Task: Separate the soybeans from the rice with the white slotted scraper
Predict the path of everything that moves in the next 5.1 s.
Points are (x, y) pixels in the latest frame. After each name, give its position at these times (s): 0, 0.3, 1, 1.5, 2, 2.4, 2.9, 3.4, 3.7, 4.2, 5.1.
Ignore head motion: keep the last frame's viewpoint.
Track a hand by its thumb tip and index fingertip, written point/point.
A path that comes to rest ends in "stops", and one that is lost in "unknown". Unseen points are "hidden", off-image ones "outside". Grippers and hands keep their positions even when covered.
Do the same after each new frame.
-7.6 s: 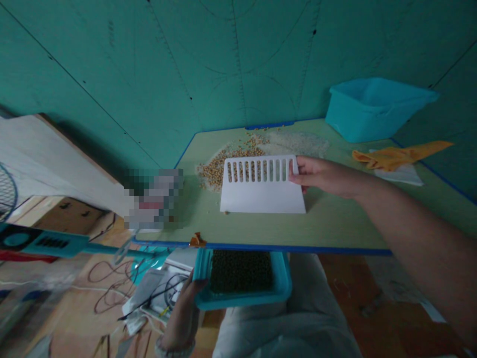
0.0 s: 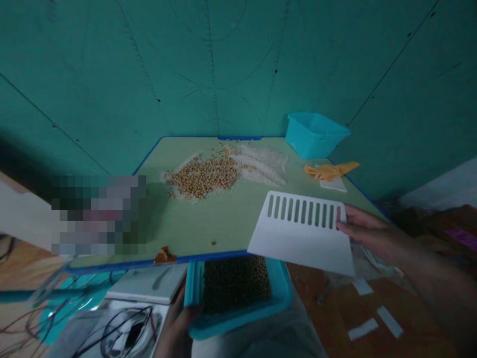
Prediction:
white slotted scraper: (303, 231) (260, 200) (246, 172) (253, 138) (249, 137) (258, 130) (258, 159) (253, 165) (247, 180) (240, 214) (244, 173)
teal tray of green beans: (238, 289) (213, 296) (214, 295) (223, 294) (223, 293) (224, 292) (226, 293) (226, 291) (229, 290) (241, 287) (237, 288)
soybean: hidden hidden hidden hidden hidden hidden hidden (240, 201) (240, 201) (241, 242) hidden
left hand: (199, 299)/(198, 271) (171, 312)/(174, 287) (171, 312)/(174, 287) (178, 305)/(177, 293) unknown
right hand: (333, 221)/(317, 210) (284, 195)/(280, 191) (271, 169)/(267, 165) (277, 144)/(275, 143) (278, 148)/(276, 147) (278, 151)/(279, 146) (274, 158)/(275, 151) (271, 163)/(269, 158) (265, 173)/(263, 171) (264, 208)/(260, 204) (263, 169)/(262, 163)

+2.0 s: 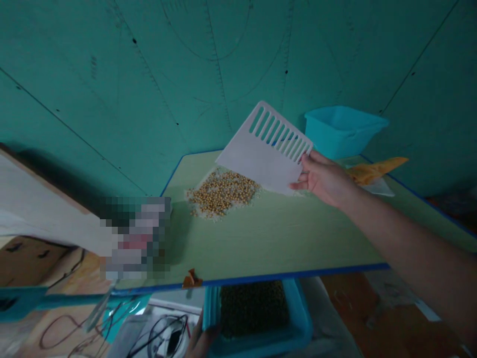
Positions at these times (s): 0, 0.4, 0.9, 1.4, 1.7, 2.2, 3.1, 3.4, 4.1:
white slotted scraper: (266, 148) (276, 139) (278, 169) (273, 176) (269, 192) (266, 234) (265, 186) (264, 195) (265, 217)
teal tray of green beans: (255, 315) (256, 314) (258, 317) (258, 316) (261, 316) (274, 312) (270, 315) (270, 314) (300, 312)
soybean: hidden hidden hidden (264, 226) (264, 226) (271, 276) hidden hidden hidden
soybean: hidden hidden hidden hidden hidden hidden (269, 213) (269, 217) (301, 253)
right hand: (301, 156)/(298, 156) (301, 160)/(301, 154) (297, 167)/(297, 158) (293, 172)/(291, 166) (288, 184)/(286, 181) (292, 227)/(286, 220) (286, 180)/(284, 173) (284, 185)/(283, 181) (292, 220)/(286, 215)

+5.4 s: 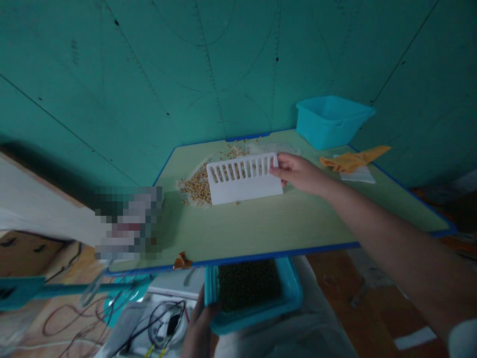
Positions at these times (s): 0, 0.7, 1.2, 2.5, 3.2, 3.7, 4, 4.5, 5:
white slotted scraper: (244, 180) (244, 189) (245, 218) (256, 167) (253, 176) (251, 183) (249, 189) (248, 191) (249, 183)
right hand: (268, 172)/(269, 172) (267, 179)/(264, 177) (271, 207)/(262, 203) (276, 156)/(276, 155) (273, 161)/(274, 162) (272, 166)/(272, 169) (269, 171)/(270, 174) (269, 173)/(269, 175) (271, 169)/(271, 171)

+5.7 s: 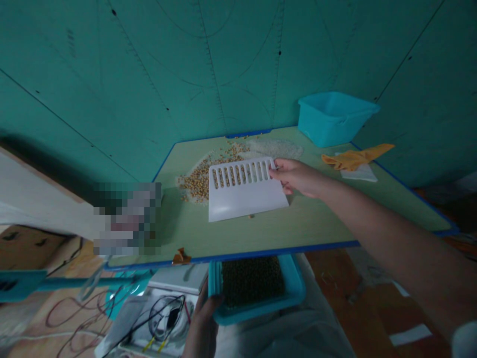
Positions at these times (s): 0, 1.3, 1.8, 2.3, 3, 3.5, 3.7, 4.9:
white slotted scraper: (246, 190) (239, 201) (253, 167) (252, 174) (247, 184) (242, 197) (241, 207) (263, 163)
soybean: hidden hidden hidden (233, 202) (226, 215) (226, 230) (226, 241) hidden
right hand: (267, 173)/(267, 174) (265, 186)/(260, 183) (275, 157)/(271, 157) (274, 161)/(268, 161) (269, 170)/(266, 171) (263, 184)/(262, 184) (263, 193)/(261, 191) (284, 146)/(279, 149)

